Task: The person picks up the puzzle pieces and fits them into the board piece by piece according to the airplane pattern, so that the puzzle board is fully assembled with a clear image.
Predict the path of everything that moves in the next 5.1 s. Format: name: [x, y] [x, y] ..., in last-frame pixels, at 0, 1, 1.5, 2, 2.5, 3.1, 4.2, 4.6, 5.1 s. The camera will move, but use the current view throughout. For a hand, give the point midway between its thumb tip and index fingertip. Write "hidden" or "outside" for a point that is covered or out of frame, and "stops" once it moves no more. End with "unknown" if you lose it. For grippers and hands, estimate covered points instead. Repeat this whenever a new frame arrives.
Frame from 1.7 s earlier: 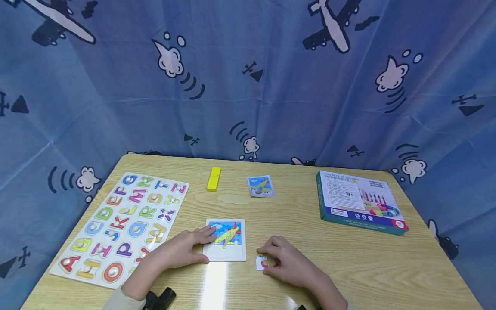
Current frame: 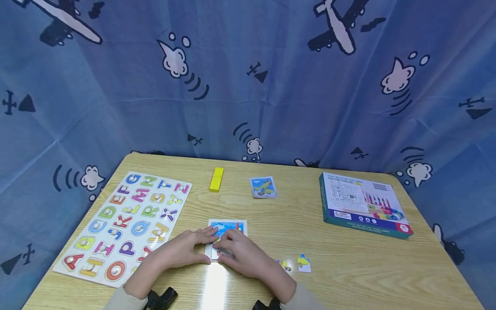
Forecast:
puzzle piece with yellow fuselage and wheels: [284, 266] [284, 266] [284, 266] [284, 266] [283, 266] [281, 266] [239, 252] [226, 250] [223, 249]
right hand: [224, 252] [221, 250] [226, 250] [233, 253] [242, 249] [283, 264] [247, 250] [232, 251] [231, 249]

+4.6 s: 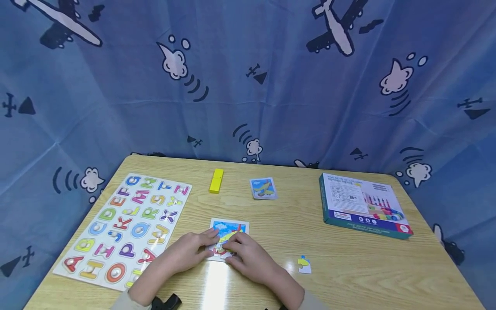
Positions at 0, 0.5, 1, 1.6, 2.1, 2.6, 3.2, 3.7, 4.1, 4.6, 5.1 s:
puzzle piece with yellow wing tip: [305, 264] [305, 264] [305, 264] [305, 264] [304, 264] [306, 264] [291, 259] [248, 255] [240, 251] stops
right hand: [232, 252] [231, 250] [232, 251] [258, 248] [302, 259] [307, 263] [293, 258] [253, 256] [244, 252] stops

